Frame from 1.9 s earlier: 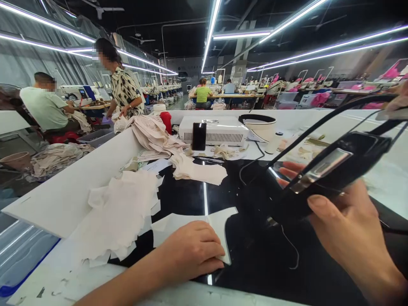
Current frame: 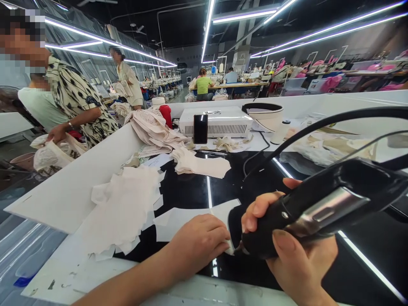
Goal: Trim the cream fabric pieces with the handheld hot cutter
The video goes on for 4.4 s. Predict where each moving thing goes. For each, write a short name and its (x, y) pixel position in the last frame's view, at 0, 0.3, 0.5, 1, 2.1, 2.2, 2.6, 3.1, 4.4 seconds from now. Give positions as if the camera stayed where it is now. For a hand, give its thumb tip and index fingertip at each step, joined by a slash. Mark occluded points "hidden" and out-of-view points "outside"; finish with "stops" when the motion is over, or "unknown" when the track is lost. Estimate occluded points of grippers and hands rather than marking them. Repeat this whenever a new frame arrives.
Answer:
black handheld hot cutter: (322, 208) (318, 208) (309, 210) (289, 214) (321, 211) (319, 210) (316, 209) (315, 206) (319, 210)
left hand: (233, 242)/(229, 244) (227, 242)/(232, 251) (230, 247)/(236, 251) (230, 249)/(233, 248) (224, 245)/(231, 247) (223, 244)/(230, 248) (223, 245)/(231, 247) (224, 247)/(232, 250) (216, 241)/(231, 245)

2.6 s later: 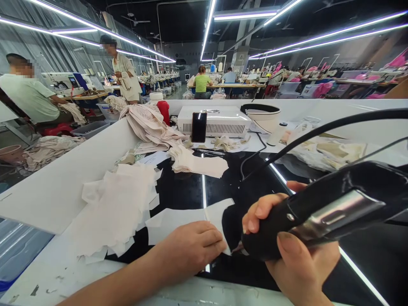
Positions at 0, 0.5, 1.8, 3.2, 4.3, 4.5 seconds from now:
cream fabric piece: (193, 218) (193, 219) (194, 217) (166, 231) stops
black handheld hot cutter: (322, 212) (322, 210) (326, 214) (295, 176) (307, 184) (307, 185)
left hand: (220, 245)/(227, 247) (220, 248)/(228, 250) (212, 241)/(227, 245) (228, 235)/(232, 230) stops
right hand: (277, 224)/(289, 187) (275, 222)/(288, 183) (270, 224)/(286, 187) (258, 181)/(271, 183) (264, 187)/(282, 184) (264, 188)/(282, 188)

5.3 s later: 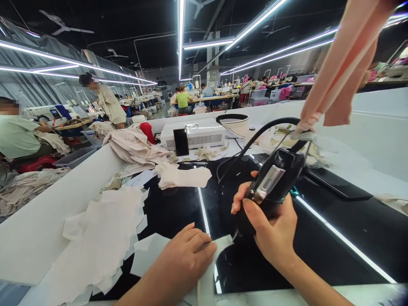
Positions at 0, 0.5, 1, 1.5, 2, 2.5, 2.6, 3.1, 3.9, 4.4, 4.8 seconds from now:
black handheld hot cutter: (269, 189) (253, 185) (253, 186) (252, 186) (263, 186) (267, 189) (265, 191) (272, 188) (272, 194) (268, 194) (264, 194)
left hand: (211, 251)/(218, 248) (212, 250)/(217, 250) (212, 250)/(218, 251) (214, 250)/(218, 250) (211, 250)/(218, 249) (211, 252)/(218, 251) (211, 252)/(219, 251) (211, 252)/(218, 250) (198, 253)/(210, 249) (206, 258)/(216, 256) (201, 257)/(216, 256)
right hand: (238, 195)/(249, 188) (225, 192)/(237, 190) (225, 195)/(238, 190) (222, 194)/(235, 188) (233, 193)/(247, 179) (236, 198)/(248, 178) (233, 200)/(245, 183) (238, 198)/(251, 180) (237, 199)/(250, 195) (235, 199)/(250, 193) (232, 198)/(247, 192)

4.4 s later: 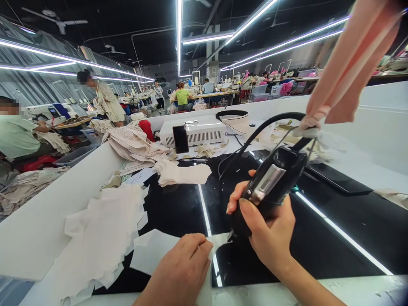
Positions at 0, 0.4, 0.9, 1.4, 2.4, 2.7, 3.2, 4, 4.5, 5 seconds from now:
cream fabric piece: (208, 268) (209, 264) (187, 241) (184, 240) stops
black handheld hot cutter: (268, 189) (264, 189) (278, 202) (280, 208) (277, 210) (280, 213) (279, 214) (280, 205) (250, 197) (246, 198)
left hand: (206, 253)/(216, 251) (201, 252)/(216, 251) (193, 257)/(212, 248) (192, 256)/(207, 255) (216, 297)/(218, 254) (215, 291)/(215, 256) (210, 289)/(214, 258) (212, 300)/(216, 264) (209, 300)/(216, 265) (211, 295)/(215, 264)
right hand: (234, 194)/(250, 189) (232, 194)/(247, 187) (235, 208)/(250, 196) (233, 215)/(248, 206) (232, 217)/(245, 208) (230, 223)/(246, 210) (232, 220)/(247, 211) (236, 218)/(252, 192) (214, 207)/(230, 201) (214, 206)/(229, 198)

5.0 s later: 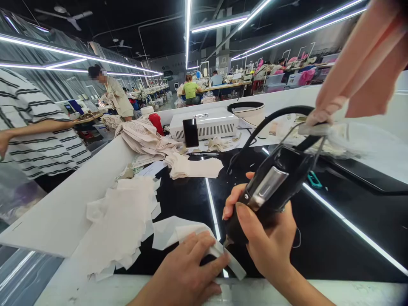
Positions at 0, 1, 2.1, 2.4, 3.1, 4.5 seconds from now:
cream fabric piece: (195, 230) (195, 230) (196, 231) (195, 230) (197, 232) (194, 252)
black handheld hot cutter: (269, 191) (254, 186) (257, 186) (259, 185) (252, 181) (287, 196)
left hand: (223, 284)/(228, 256) (225, 288)/(228, 258) (223, 285)/(222, 250) (225, 285)/(223, 252) (226, 290)/(225, 256) (189, 239)/(185, 251)
right hand: (231, 199)/(249, 191) (222, 193)/(238, 187) (222, 196)/(240, 189) (223, 195)/(240, 191) (219, 193)/(235, 189) (246, 207)/(255, 198)

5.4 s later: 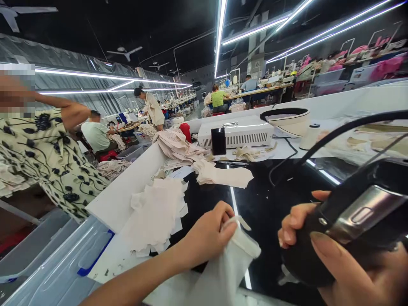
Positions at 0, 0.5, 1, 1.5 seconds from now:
cream fabric piece: (228, 265) (247, 260) (260, 278) (246, 241)
black handheld hot cutter: (357, 223) (383, 210) outside (396, 221)
left hand: (234, 226)/(233, 222) (242, 253)/(248, 255) (254, 271)/(264, 272) (286, 282)/(294, 288)
right hand: (305, 222)/(313, 199) (313, 209)/(332, 192) (326, 218)/(344, 216) (311, 220)/(343, 213)

